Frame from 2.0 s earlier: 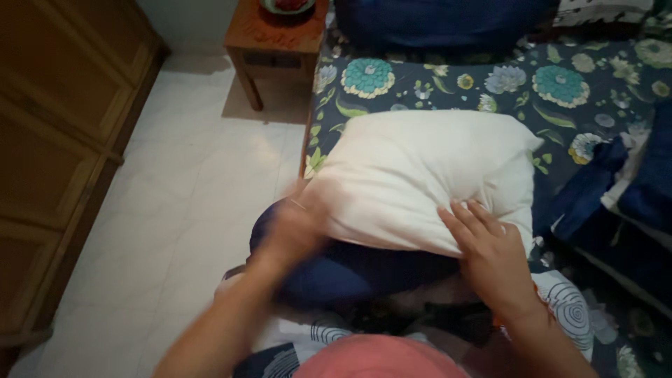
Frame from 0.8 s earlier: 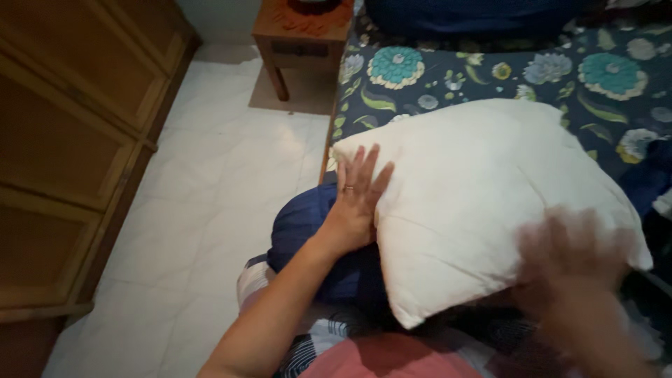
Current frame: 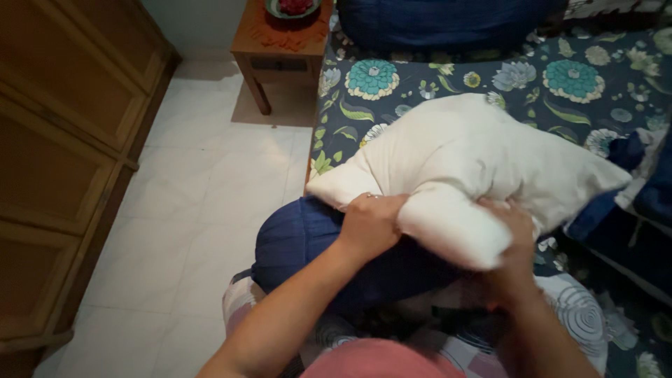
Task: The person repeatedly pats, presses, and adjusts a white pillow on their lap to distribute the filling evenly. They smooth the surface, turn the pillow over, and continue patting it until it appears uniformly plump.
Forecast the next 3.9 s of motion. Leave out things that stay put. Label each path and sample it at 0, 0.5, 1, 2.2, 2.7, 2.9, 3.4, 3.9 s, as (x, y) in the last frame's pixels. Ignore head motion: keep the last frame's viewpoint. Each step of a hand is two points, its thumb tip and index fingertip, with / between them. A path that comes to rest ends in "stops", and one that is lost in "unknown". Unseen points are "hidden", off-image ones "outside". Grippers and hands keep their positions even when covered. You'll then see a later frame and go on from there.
white pillow: (462, 170) (455, 198) (433, 180) (432, 174) (447, 184) (446, 189) (484, 204) (454, 175)
left hand: (408, 216)/(413, 200) (367, 298)/(370, 204) (372, 212)/(360, 198) (400, 232)/(385, 220) (449, 263)/(437, 247) (432, 253)/(429, 245) (403, 243)/(400, 177) (394, 225)/(390, 192)
right hand: (466, 241)/(483, 199) (536, 232)/(552, 194) (457, 213)/(472, 194) (457, 246)/(467, 204) (471, 289)/(495, 227) (455, 257)/(450, 227) (550, 258)/(554, 229) (450, 248)/(452, 221)

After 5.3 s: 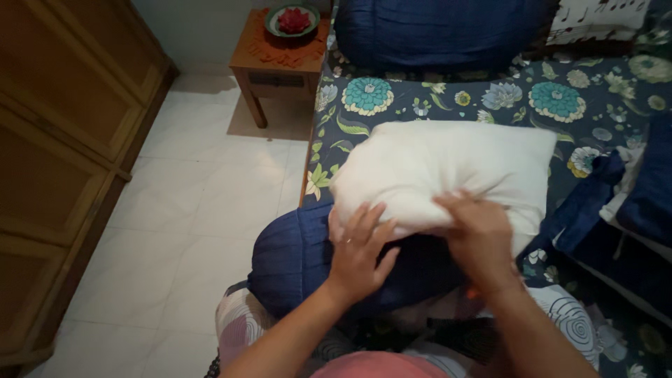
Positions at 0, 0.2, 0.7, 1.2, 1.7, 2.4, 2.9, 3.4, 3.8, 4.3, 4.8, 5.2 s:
white pillow: (446, 181) (401, 184) (403, 235) (399, 225) (391, 218) (421, 224) (422, 224) (419, 223) (404, 227) (407, 241) (410, 240) (407, 246)
left hand: (395, 250)/(392, 220) (369, 269)/(355, 250) (305, 236)/(296, 193) (361, 239)/(348, 234) (331, 236)/(322, 221) (353, 276)/(343, 223) (390, 296)/(399, 264) (386, 301)/(394, 271) (395, 315)/(405, 287) (410, 235)/(406, 204) (439, 285)/(430, 233) (433, 287)/(423, 237)
right hand: (444, 221)/(436, 198) (456, 227)/(466, 202) (477, 239)/(482, 203) (434, 271)/(433, 249) (410, 292)/(401, 247) (519, 276)/(502, 225) (444, 258)/(440, 236) (417, 274)/(417, 232) (391, 318)/(383, 296) (421, 329)/(393, 291) (477, 232)/(462, 197) (451, 197)/(442, 170)

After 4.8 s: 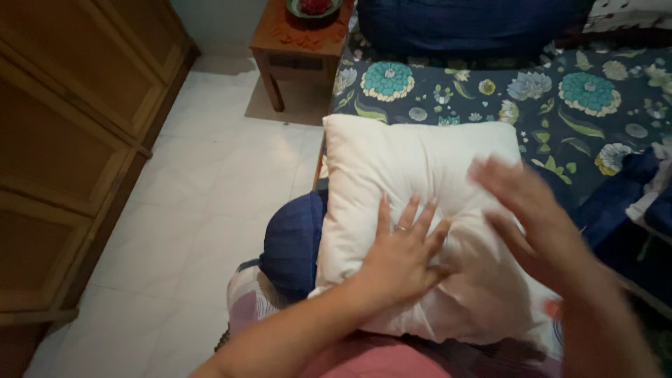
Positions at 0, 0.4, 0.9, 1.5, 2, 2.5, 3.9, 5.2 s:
white pillow: (425, 226) (421, 232) (419, 233) (412, 233) (418, 238) (406, 238) (418, 234) (379, 244)
left hand: (453, 271)/(445, 219) (446, 273)/(438, 223) (438, 227)/(439, 198) (347, 144)/(326, 139) (367, 157)/(336, 140) (361, 163)/(331, 151) (373, 220)/(343, 181) (385, 337)/(372, 250)
right hand: (495, 220)/(482, 184) (469, 183)/(462, 155) (448, 184)/(449, 161) (473, 176)/(475, 158) (508, 143)/(515, 139) (488, 150)/(478, 155) (481, 211)/(497, 183) (470, 208)/(472, 183)

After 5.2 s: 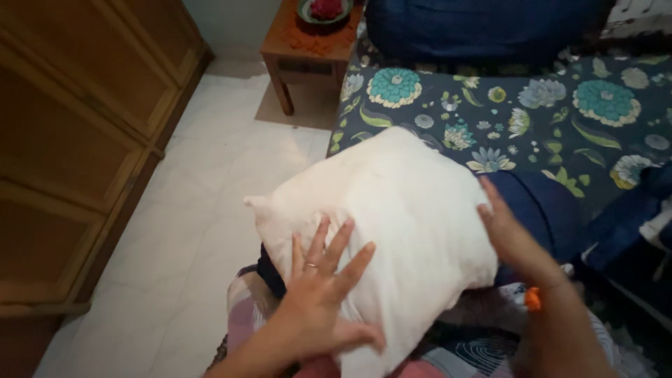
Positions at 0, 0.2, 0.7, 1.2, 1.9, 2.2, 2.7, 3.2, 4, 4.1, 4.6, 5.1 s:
white pillow: (378, 239) (368, 226) (370, 226) (413, 208) (407, 192) (406, 202) (392, 227) (393, 238) (386, 231) (399, 208) (395, 219) (385, 226)
left hand: (377, 335)/(367, 246) (380, 288)/(370, 243) (370, 281)/(365, 239) (309, 202)/(307, 160) (377, 242)/(372, 222) (341, 222)/(340, 214) (411, 202)/(394, 156) (428, 240)/(413, 190) (409, 235)/(398, 183) (401, 208)/(387, 155) (443, 225)/(429, 176) (424, 231)/(415, 190)
right hand: (476, 204)/(481, 179) (449, 209)/(455, 204) (457, 207)/(456, 202) (462, 274)/(453, 271) (498, 144)/(527, 130) (495, 168)/(492, 168) (458, 277)/(465, 268) (461, 163)/(452, 166) (475, 154)/(465, 162) (504, 165)/(487, 157) (533, 143)/(518, 134) (449, 178)/(450, 161)

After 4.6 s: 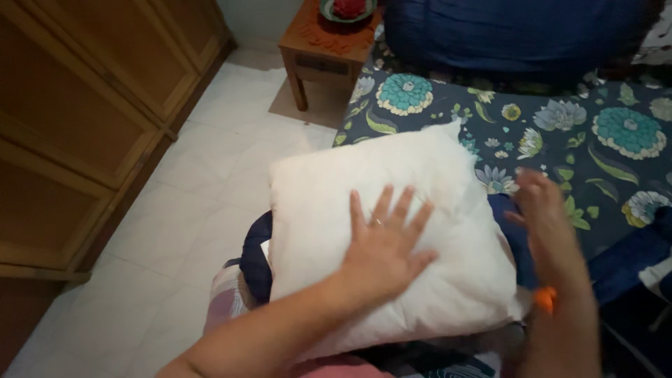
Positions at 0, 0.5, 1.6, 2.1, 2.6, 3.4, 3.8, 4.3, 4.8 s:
white pillow: (386, 242) (378, 245) (402, 271) (398, 277) (391, 274) (384, 241) (396, 247) (385, 251) (388, 246)
left hand: (434, 254)/(425, 202) (414, 258)/(410, 214) (386, 196)/(371, 179) (380, 206)/(374, 174) (362, 198)/(354, 175) (336, 185)/(318, 159) (350, 223)/(327, 174) (347, 207)/(339, 180) (343, 208)/(337, 178)
right hand: (536, 182)/(524, 170) (449, 205)/(452, 188) (461, 212)/(469, 189) (457, 221)/(468, 192) (457, 217)/(465, 187) (460, 291)/(460, 260) (570, 191)/(557, 180) (459, 185)/(471, 176) (459, 176)/(463, 176)

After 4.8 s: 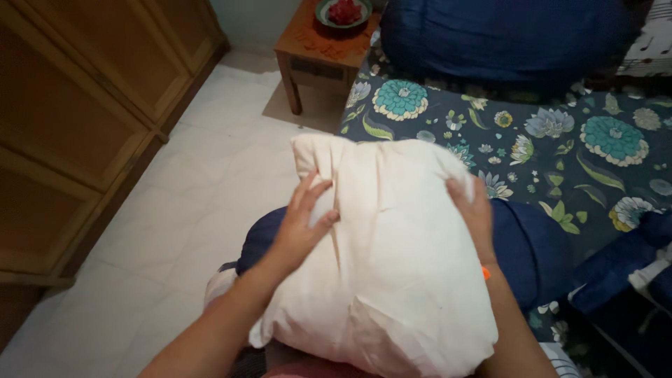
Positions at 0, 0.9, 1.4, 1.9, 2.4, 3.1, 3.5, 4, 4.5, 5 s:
white pillow: (380, 252) (338, 251) (337, 252) (366, 210) (343, 246) (332, 249) (353, 245) (386, 245) stops
left hand: (336, 215)/(329, 184) (382, 245)/(374, 196) (379, 246)/(370, 199) (372, 205)/(371, 156) (375, 233)/(369, 193) (374, 246)/(365, 201) (374, 248)/(369, 205) (397, 231)/(390, 190) (399, 238)/(394, 197) (405, 259)/(403, 217)
right hand: (449, 183)/(453, 183) (412, 215)/(420, 190) (418, 210)/(426, 179) (449, 251)/(458, 235) (497, 175)/(499, 168) (422, 191)/(419, 192) (483, 188)/(474, 192) (543, 253)/(563, 228) (584, 253)/(587, 244) (423, 165)/(459, 135)

